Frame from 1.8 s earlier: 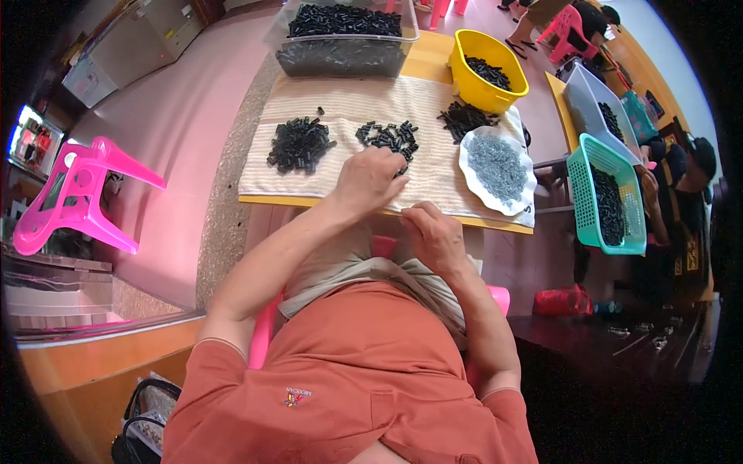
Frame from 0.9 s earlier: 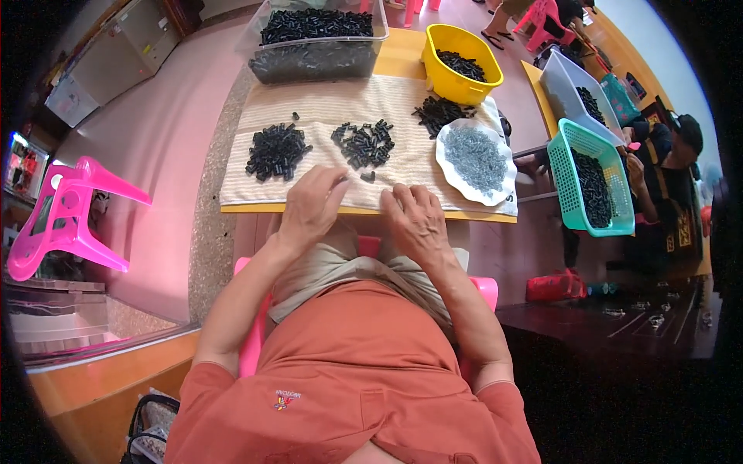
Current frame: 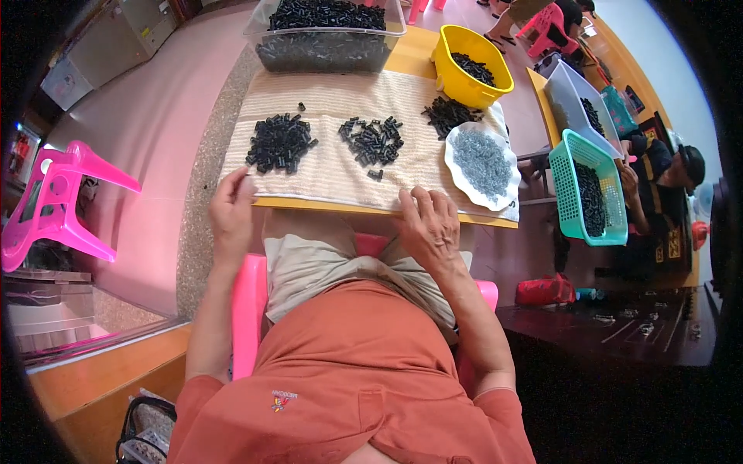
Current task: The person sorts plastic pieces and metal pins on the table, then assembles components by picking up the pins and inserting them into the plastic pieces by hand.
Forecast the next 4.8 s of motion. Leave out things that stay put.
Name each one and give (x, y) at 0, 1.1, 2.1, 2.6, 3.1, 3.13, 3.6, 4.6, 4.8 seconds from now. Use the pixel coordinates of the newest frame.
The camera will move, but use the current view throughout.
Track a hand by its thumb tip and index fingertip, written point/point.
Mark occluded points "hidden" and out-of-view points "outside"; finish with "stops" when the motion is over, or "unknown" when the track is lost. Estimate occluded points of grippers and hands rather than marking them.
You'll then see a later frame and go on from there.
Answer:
black plastic sleeve: (375, 175) (375, 175) (375, 175) (375, 175) (380, 176) (382, 174) (387, 139) hidden hidden
left hand: (248, 181)/(248, 171) (216, 179)/(222, 180) (215, 179)/(221, 180) (208, 177)/(210, 178) (220, 152)/(221, 148) (229, 151)/(229, 148) (339, 153)/(343, 144) (358, 152)/(361, 147) (362, 155)/(363, 151)
right hand: (403, 218)/(404, 194) (418, 204)/(414, 186) (418, 213)/(414, 189) (396, 192)/(402, 178) (385, 183)/(389, 176) (387, 182)/(390, 174) (391, 147)/(393, 138) (443, 151)/(446, 141) (467, 165)/(469, 151)

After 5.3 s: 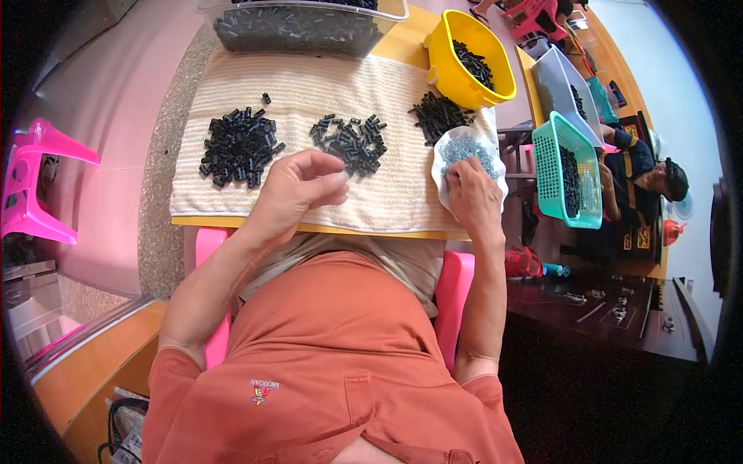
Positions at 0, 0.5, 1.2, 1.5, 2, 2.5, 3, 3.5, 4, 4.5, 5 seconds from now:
small metal pin: hidden hidden hidden hidden hidden (392, 195) (376, 194) (376, 196) (373, 192) stops
right hand: (452, 176)/(455, 173) (452, 173)/(454, 174) (452, 175)/(452, 168) (459, 174)/(457, 165) (460, 181)/(462, 175) (399, 199)/(400, 192) (380, 204)/(378, 196) (380, 203)/(376, 201) (376, 204)/(373, 196) stops

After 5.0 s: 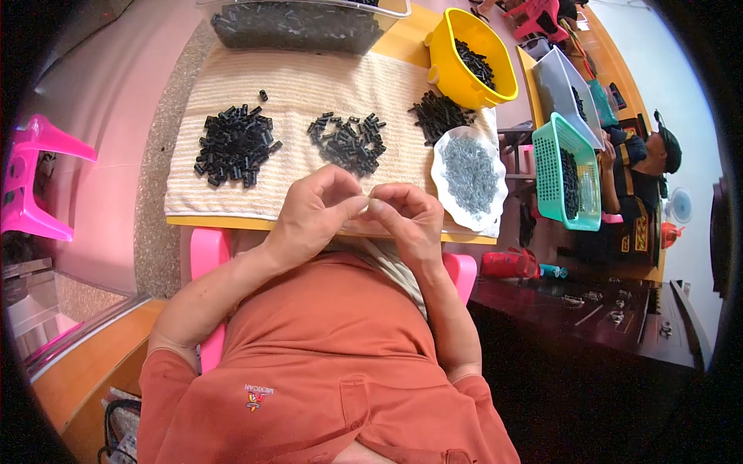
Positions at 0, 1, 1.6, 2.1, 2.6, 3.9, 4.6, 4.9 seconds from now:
small black plastic piece: hidden hidden (389, 182) (387, 169) (394, 191) (376, 182) (374, 182) (380, 186)
small metal pin: (368, 197) (411, 182) (444, 177) (427, 181) (398, 192) hidden hidden (383, 185)
left hand: (364, 203)/(359, 194) (359, 194)/(354, 188) (396, 187)/(394, 178) (385, 176)/(383, 170) (393, 194)/(388, 186) (379, 187)/(372, 181) stops
right hand: (373, 204)/(373, 194) (415, 189)/(421, 182) (448, 183)/(452, 178) (430, 187)/(434, 182) (403, 201)/(409, 194) (407, 189)/(406, 181) (405, 175)/(405, 168) (389, 192)/(388, 180)

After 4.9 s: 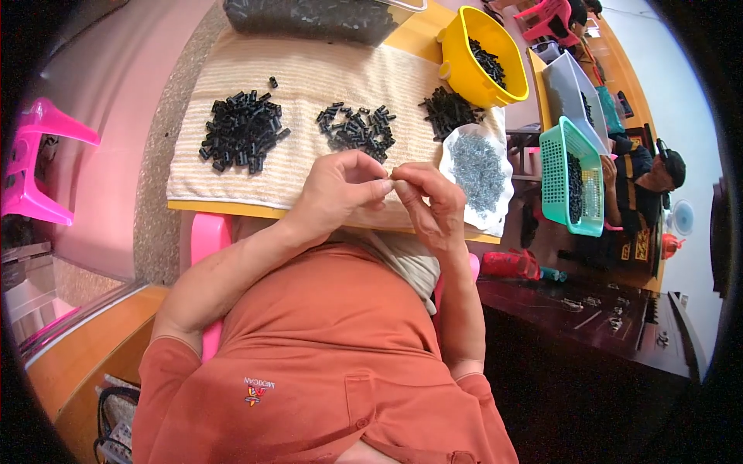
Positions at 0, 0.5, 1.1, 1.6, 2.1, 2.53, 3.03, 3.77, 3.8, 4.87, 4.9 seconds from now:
left hand: (388, 185)/(384, 177) (386, 180)/(386, 173) (381, 175)/(388, 169) (381, 175)/(383, 166) (378, 173)/(379, 164) (380, 178)/(385, 168) (382, 181)/(387, 171) (380, 176)/(386, 166) stops

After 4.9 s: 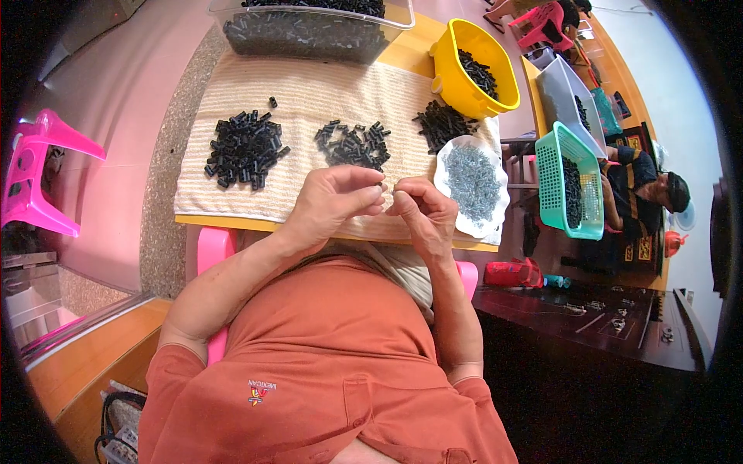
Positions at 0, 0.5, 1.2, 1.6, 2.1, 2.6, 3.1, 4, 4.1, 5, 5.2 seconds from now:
small black plastic piece: (381, 184) (382, 188) (387, 201) (389, 206) (380, 188) (364, 156) (353, 145) (346, 145) (345, 145) (345, 161) (345, 166)
left hand: (375, 190)/(381, 177) (377, 195)/(381, 179) (383, 207)/(383, 193) (386, 212)/(385, 196) (378, 197)/(378, 185) (357, 164)/(361, 148) (345, 151)/(351, 137) unknown
right hand: (397, 196)/(394, 189) (397, 197)/(394, 191) (395, 203)/(393, 200) (397, 209)/(397, 208) (386, 212)/(385, 188) (431, 194)/(434, 182) (396, 198)/(393, 185) (386, 183)/(384, 169) (386, 184)/(382, 170) (390, 186)/(392, 169) (395, 182)/(393, 166)

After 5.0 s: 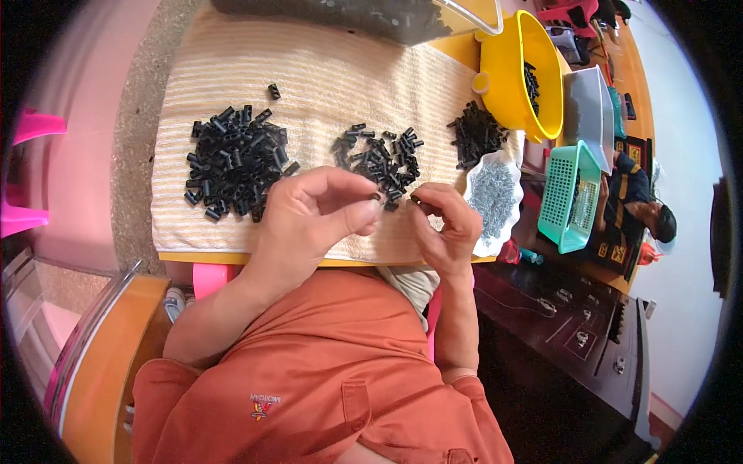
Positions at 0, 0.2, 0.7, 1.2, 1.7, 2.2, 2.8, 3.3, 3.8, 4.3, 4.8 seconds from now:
small black plastic piece: (376, 197) (376, 202) (380, 203) (387, 212) (390, 215) (397, 226) (398, 241) (394, 242) (397, 237) (398, 238) (395, 247)
black plastic sleeve: (418, 201) (421, 198) (418, 200) (428, 201) (426, 205) (413, 221) (403, 239) (397, 241) (402, 236) (401, 239) (397, 248)
left hand: (368, 209)/(369, 190) (368, 214)/(368, 197) (372, 214)/(374, 196) (382, 219)/(383, 205) (384, 222)/(386, 207) (392, 234)/(393, 216) (393, 246)/(393, 219) (390, 252)/(390, 227) (392, 246)/(387, 219) (393, 248)/(388, 219) (389, 252)/(386, 226)
right hand: (413, 205)/(419, 190) (419, 204)/(421, 187) (413, 206)/(414, 189) (426, 207)/(425, 187) (428, 213)/(423, 199) (420, 225)/(415, 215) (408, 240)/(401, 238) (399, 244)/(397, 238) (404, 246)/(419, 235) (386, 246)/(417, 242) (389, 250)/(411, 253)

